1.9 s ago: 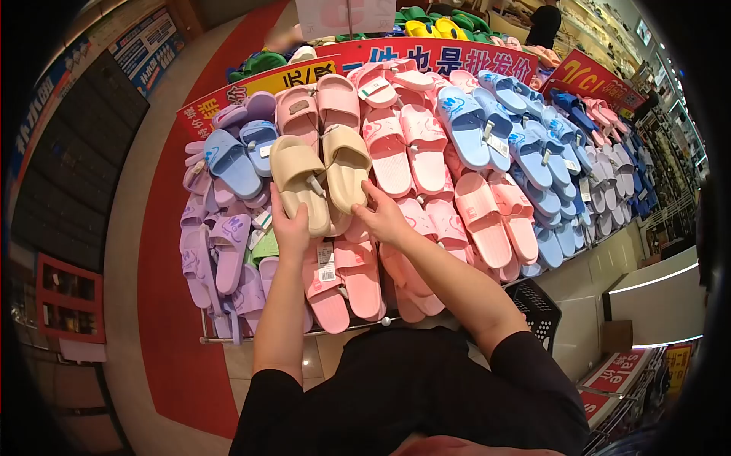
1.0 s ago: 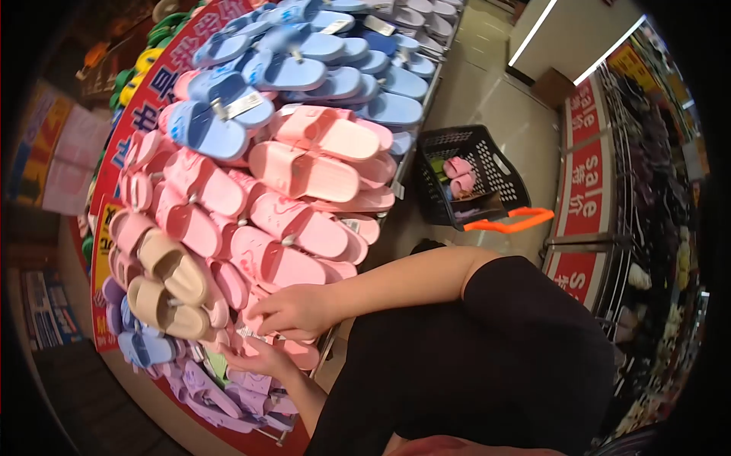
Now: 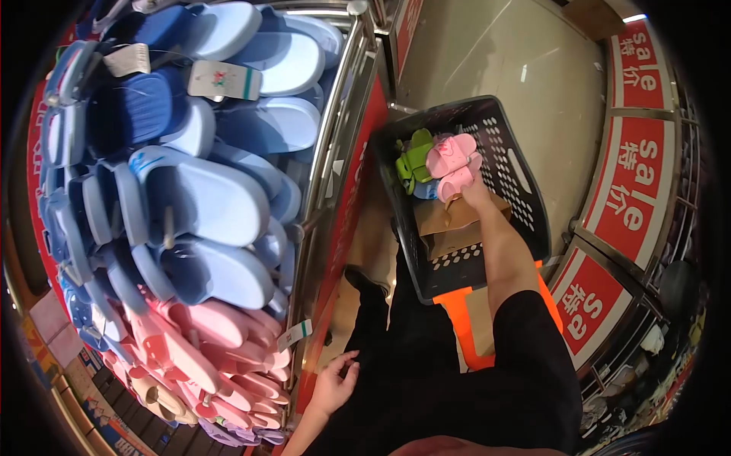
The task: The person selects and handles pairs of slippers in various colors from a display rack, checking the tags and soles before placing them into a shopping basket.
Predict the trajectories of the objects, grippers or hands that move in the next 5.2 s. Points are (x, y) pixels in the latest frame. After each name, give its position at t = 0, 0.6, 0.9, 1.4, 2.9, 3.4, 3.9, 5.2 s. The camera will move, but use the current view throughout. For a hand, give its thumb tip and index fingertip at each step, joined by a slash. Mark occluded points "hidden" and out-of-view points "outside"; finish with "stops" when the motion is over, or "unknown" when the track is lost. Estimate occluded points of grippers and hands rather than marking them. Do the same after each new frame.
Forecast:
pink cartoon-print pair of slippers: (455, 165) (448, 184) (421, 213) (286, 401) (169, 380) stops
lime green pair of slippers: (415, 160) (415, 160) (415, 160) hidden hidden hidden hidden (401, 395)
left hand: (358, 367)/(357, 355) (364, 364)/(362, 351) (356, 383)/(354, 367) (278, 426)/(245, 398) (184, 395)/(172, 390) (261, 425)/(252, 424) (344, 377)/(347, 365) (323, 430)/(309, 414)
right hand: (462, 187)/(473, 173) (457, 177)/(454, 175) (454, 225)/(440, 211) (306, 441)/(304, 437) (195, 413)/(163, 404) (336, 370)/(332, 352) (434, 213)/(433, 199) (437, 426)/(416, 434)

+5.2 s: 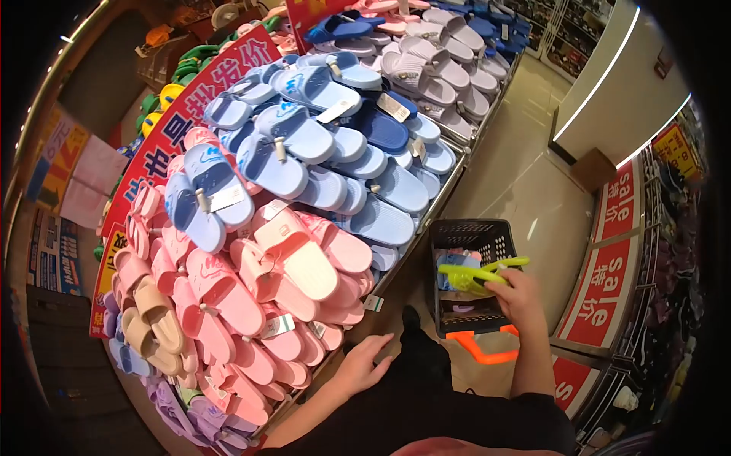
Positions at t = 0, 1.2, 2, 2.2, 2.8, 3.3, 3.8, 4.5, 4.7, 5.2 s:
lime green pair of slippers: (480, 276) (231, 397) (245, 387) (243, 390) (220, 404) (184, 403) (181, 402) (163, 398) (152, 390) (179, 400)
left hand: (392, 359)/(391, 335) (217, 415)/(215, 396) (235, 412)/(237, 395) (236, 414)/(235, 396) (218, 427)/(215, 415) (183, 413)/(175, 410) (185, 417)/(174, 412) (169, 418)/(158, 411) (155, 410)/(145, 403) (190, 415)/(172, 413)
right hand: (498, 290)/(492, 284) (251, 386)/(243, 379) (251, 372)/(250, 365) (244, 377)/(240, 367) (225, 398)/(221, 383) (190, 404)/(189, 386) (194, 405)/(187, 391) (178, 401)/(166, 385) (167, 390)/(157, 374) (196, 407)/(181, 387)

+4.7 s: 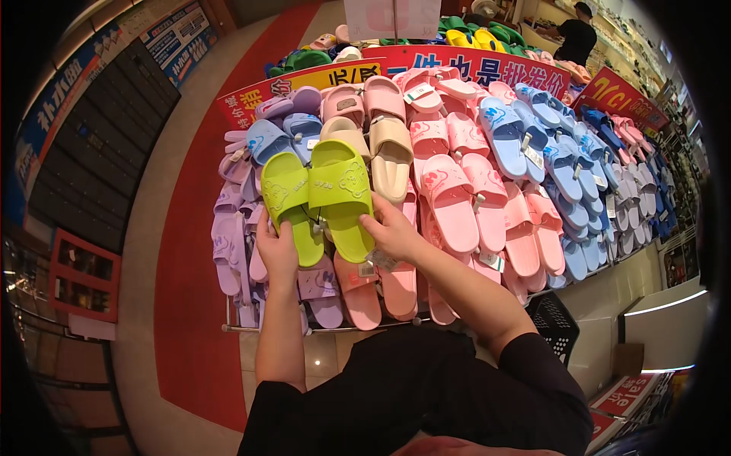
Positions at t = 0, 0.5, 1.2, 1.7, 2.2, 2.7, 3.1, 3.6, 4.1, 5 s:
lime green pair of slippers: (318, 199) (311, 237) (318, 239) stops
light blue pair of slippers: (282, 137) (282, 137) (285, 145) (268, 142) (379, 217) (463, 254) (472, 227) (488, 235) (560, 267) (573, 149)
left hand: (288, 221)/(273, 202) (294, 260)/(269, 240) (295, 171)/(287, 177) (260, 161)/(250, 160) (321, 269)/(327, 237) (438, 307)/(449, 283) (470, 283)/(466, 259) (486, 299)/(478, 269) (545, 307)/(543, 277) (583, 169)/(569, 156)
right hand: (361, 218)/(357, 194) (341, 261)/(338, 229) (399, 312)/(392, 287) (413, 312)/(405, 296) (463, 274)/(440, 221) (510, 258)/(496, 244) (512, 298)/(504, 291) (530, 308)/(531, 290) (565, 312)/(571, 294) (609, 190)/(611, 179)

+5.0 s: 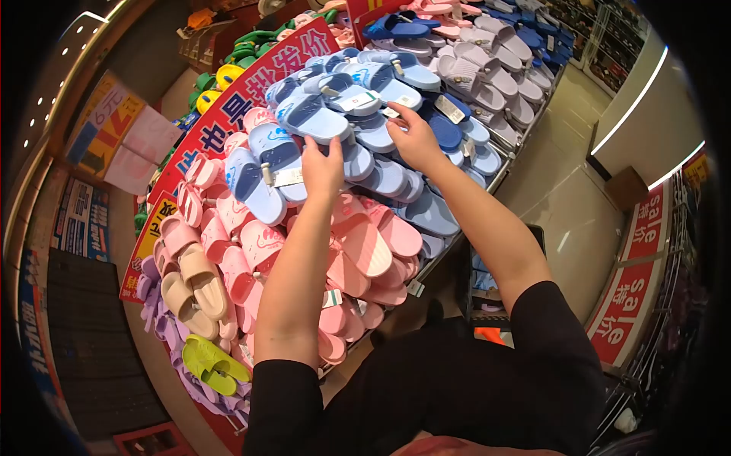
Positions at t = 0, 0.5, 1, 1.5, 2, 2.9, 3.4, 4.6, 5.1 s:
light blue pair of slippers: (483, 275) (483, 275) (483, 275) (492, 267) (489, 267) (436, 298) (284, 304) hidden hidden
left hand: (338, 138)/(320, 137) (421, 272)/(421, 249) (441, 272)/(446, 252) (426, 283)/(433, 262) (434, 281)/(440, 260) (421, 338)/(410, 278) (248, 348)/(278, 300) unknown
right hand: (390, 125)/(390, 105) (539, 278)/(541, 276) (497, 285)/(499, 281) (488, 272)/(495, 269) (487, 266)/(490, 268) (466, 293)/(442, 292) (314, 364)/(297, 336) (385, 279)/(370, 313) (387, 304)/(389, 280)

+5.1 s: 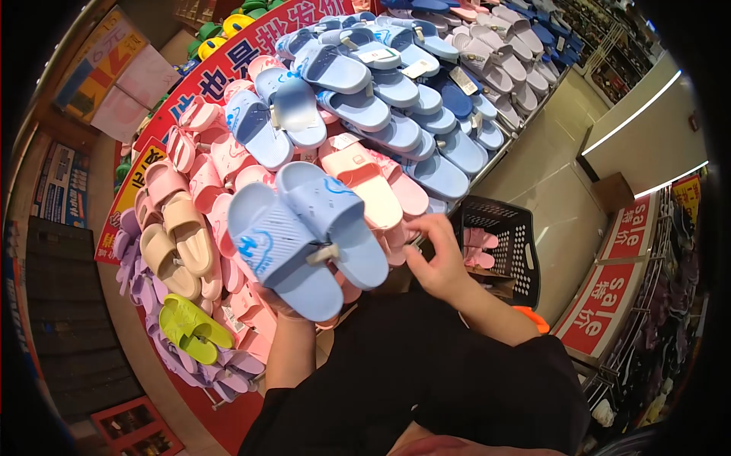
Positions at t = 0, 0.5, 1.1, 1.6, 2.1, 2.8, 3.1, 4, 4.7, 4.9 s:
light blue pair of slippers: hidden (415, 201) outside (387, 19) (402, 42) stops
pink cartoon-print pair of slippers: (479, 249) (479, 249) (479, 249) (479, 249) (479, 249) (479, 249) (479, 249) (464, 258) (487, 257) (478, 268)
black shopping basket with orange handle: (495, 251) (495, 251) (495, 251) (495, 251) (495, 251) (502, 259) (497, 268) (481, 279) stops
right hand: (407, 253)/(411, 226) (431, 207)/(431, 190) outside (391, 21)/(382, 17) (539, 174)/(537, 165) (504, 314)/(506, 317) (511, 327)/(513, 332) (460, 267)/(468, 262) (505, 264)/(492, 258) (507, 270)/(489, 259)

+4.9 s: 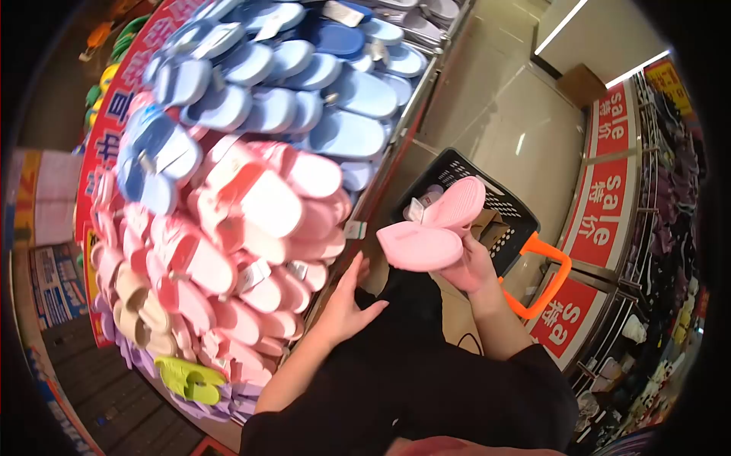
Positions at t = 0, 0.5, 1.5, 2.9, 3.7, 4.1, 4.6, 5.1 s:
pink cartoon-print pair of slippers: (434, 228) (190, 371) (133, 275) (133, 259) stops
pale lilac pair of slippers: (420, 205) (420, 205) (420, 205) (420, 205) (431, 209) (428, 207) (440, 213) (425, 265)
left hand: (386, 304)/(361, 254) (211, 401)/(199, 364) (127, 307)/(133, 291) (300, 318)/(298, 304) (396, 283)/(391, 277) (385, 284)/(379, 281) (398, 292)/(395, 284) (381, 339)/(352, 282)
right hand: (469, 224)/(442, 216) (235, 391)/(230, 373) (153, 258)/(159, 229) (390, 287)/(388, 277) (439, 222)/(444, 212) (433, 211)/(440, 205) (443, 219)/(447, 215) (469, 252)/(464, 241)

